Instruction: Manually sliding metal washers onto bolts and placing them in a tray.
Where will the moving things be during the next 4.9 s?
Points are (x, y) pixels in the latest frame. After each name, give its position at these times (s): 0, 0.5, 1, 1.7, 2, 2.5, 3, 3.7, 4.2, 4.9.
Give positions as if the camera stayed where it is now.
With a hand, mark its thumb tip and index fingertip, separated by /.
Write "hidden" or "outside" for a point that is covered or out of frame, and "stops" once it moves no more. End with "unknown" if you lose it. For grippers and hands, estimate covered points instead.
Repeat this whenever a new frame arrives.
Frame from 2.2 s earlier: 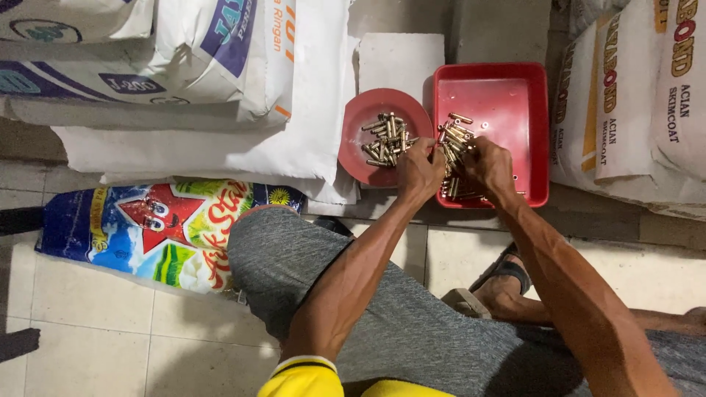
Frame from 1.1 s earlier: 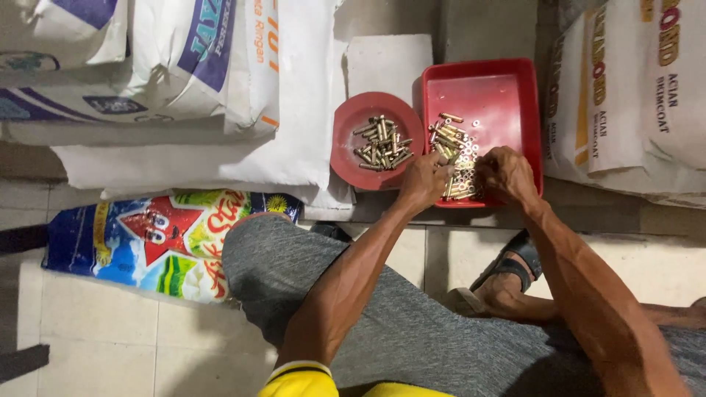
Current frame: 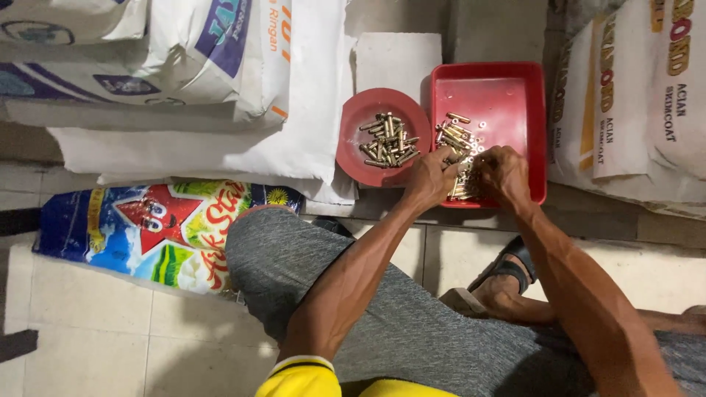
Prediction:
brass anchor bolt: (460, 162) (462, 160) (459, 157) (467, 165) (469, 163) (413, 133) stops
brass anchor bolt: hidden hidden hidden hidden hidden hidden hidden (456, 154) (442, 163) (444, 160)
left hand: (459, 170)/(459, 168) (457, 173)/(458, 171) (455, 169)/(455, 166) (459, 174)/(461, 171) (458, 173)/(460, 168) (415, 142)/(414, 143) (433, 149)/(424, 136) (446, 159)/(450, 161) (455, 170)/(445, 156) (453, 170)/(447, 160)
right hand: (479, 165)/(479, 157) (476, 160)/(479, 155) (469, 157)/(465, 149) (476, 157)/(482, 169) (484, 151)/(487, 168) (492, 133)/(487, 150) (461, 158)/(463, 146) (470, 145)/(469, 143) (473, 170)/(472, 162) (467, 180)/(466, 174)

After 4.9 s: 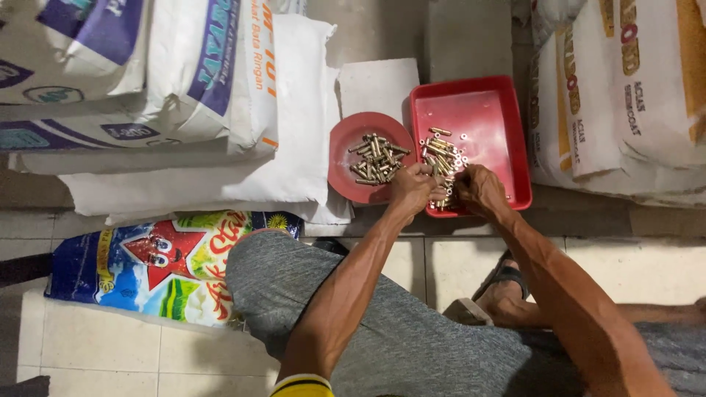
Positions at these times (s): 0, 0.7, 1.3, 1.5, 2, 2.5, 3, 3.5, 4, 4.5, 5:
brass anchor bolt: (431, 171) (441, 175) (433, 163) (439, 165) (470, 178) (465, 185) (461, 182) (460, 185) (460, 176) (458, 175) (459, 182)
small metal nut: hidden hidden hidden hidden (480, 173) (475, 181) (470, 178) (466, 182) (469, 174) (465, 172) (466, 180)
left hand: (440, 179)/(434, 170) (445, 182)/(446, 174) (439, 168)/(433, 155) (440, 171)/(437, 163) (466, 181)/(471, 169) (462, 192)/(467, 187) (450, 190)/(459, 185) (447, 191)/(462, 187) (452, 189)/(463, 185) (448, 186)/(456, 184) (451, 189)/(456, 189)
right hand: (458, 188)/(456, 183) (444, 180)/(453, 168) (467, 195)/(461, 188) (476, 184)/(471, 175) (487, 172)/(489, 163) (478, 185)/(476, 180) (469, 183)/(470, 174) (472, 185)/(475, 188) (471, 175)/(466, 170) (474, 173)/(477, 184) (473, 181)/(471, 178)

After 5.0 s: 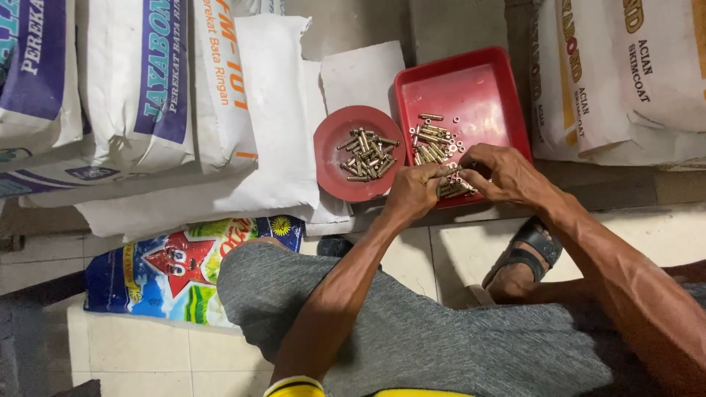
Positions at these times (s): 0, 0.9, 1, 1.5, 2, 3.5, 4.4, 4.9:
brass anchor bolt: (450, 173) (418, 160) (400, 145) (377, 138) stops
brass anchor bolt: hidden hidden hidden hidden (421, 164) (433, 153) (444, 165) (436, 166)
left hand: (442, 182)/(447, 181) (427, 165)/(432, 160) (404, 154)/(408, 147) (402, 157)/(401, 145) (420, 172)/(425, 160) (430, 161)/(431, 158) (446, 177)/(441, 168) (439, 175)/(436, 167)
right hand: (465, 171)/(463, 169) (476, 146)/(475, 174) (471, 147)/(474, 164) (433, 189)/(453, 184) (437, 200)/(439, 190) (472, 179)/(470, 171) (445, 155)/(451, 149) (447, 151)/(450, 146)

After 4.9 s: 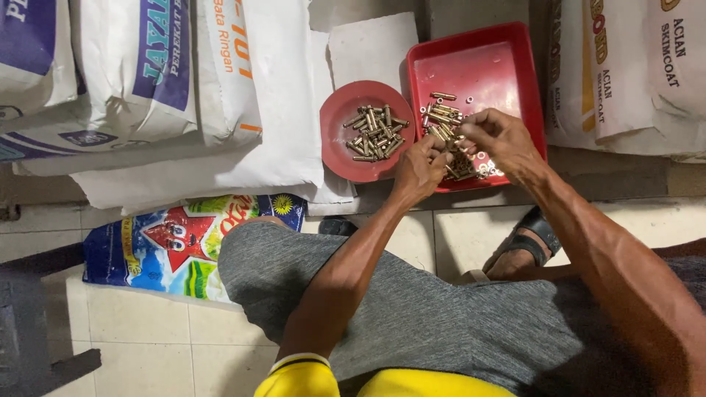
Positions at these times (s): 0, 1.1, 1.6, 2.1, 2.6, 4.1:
left hand: (450, 155)/(448, 147) (454, 164)/(459, 158) (450, 172)/(453, 165) (452, 168)/(458, 161) (445, 165)/(451, 154) (433, 165)/(428, 154)
right hand: (461, 130)/(465, 125) (468, 144)/(468, 132) (466, 154)/(474, 151) (470, 140)/(485, 171) (466, 143)/(472, 146) (459, 175)/(457, 163)

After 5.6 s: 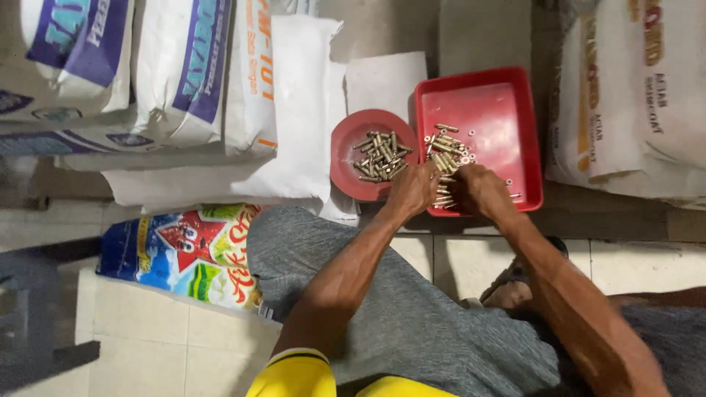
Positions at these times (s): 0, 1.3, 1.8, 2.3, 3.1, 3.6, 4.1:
brass anchor bolt: hidden (431, 172) (435, 170) (429, 174) (438, 183) stops
left hand: (436, 183)/(436, 182) (427, 172)/(428, 169) (434, 179)/(435, 172) (426, 182)/(430, 177) (440, 198)/(435, 196) (440, 206)/(436, 206) (434, 195)/(432, 194)
right hand: (462, 185)/(454, 179) (427, 169)/(434, 161) (445, 155)/(451, 154) (454, 170)/(454, 165) (441, 185)/(444, 179) (448, 185)/(461, 196) (455, 171)/(460, 194)

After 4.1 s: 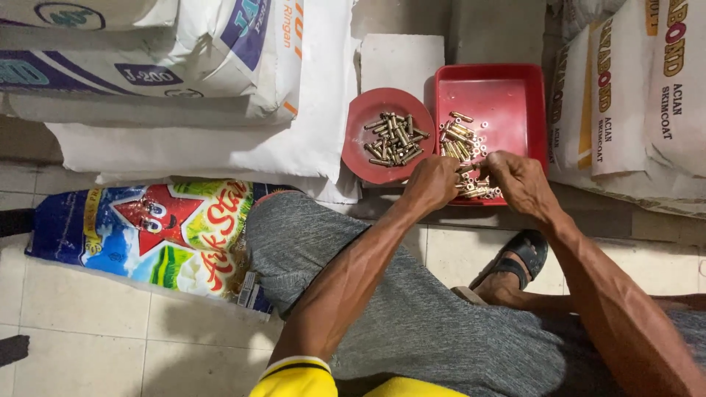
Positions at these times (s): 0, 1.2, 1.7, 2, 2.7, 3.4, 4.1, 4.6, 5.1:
brass anchor bolt: hidden (458, 160) (439, 152) (452, 161) (465, 158) (457, 161) (463, 166) (463, 158) (470, 166)
left hand: (452, 184)/(449, 183) (468, 156)/(461, 149) (438, 150)/(438, 145) (450, 158)/(455, 153) (459, 167)/(463, 153) (459, 169)/(459, 156) (463, 174)/(465, 164) (465, 165)/(463, 154) (464, 171)/(468, 161)
right hand: (487, 160)/(487, 184) (467, 170)/(467, 160) (463, 174)/(461, 167) (486, 181)/(481, 171) (496, 149)/(495, 152) (499, 182)/(498, 176) (470, 164)/(478, 154) (509, 185)/(501, 177) (487, 161)/(486, 148)

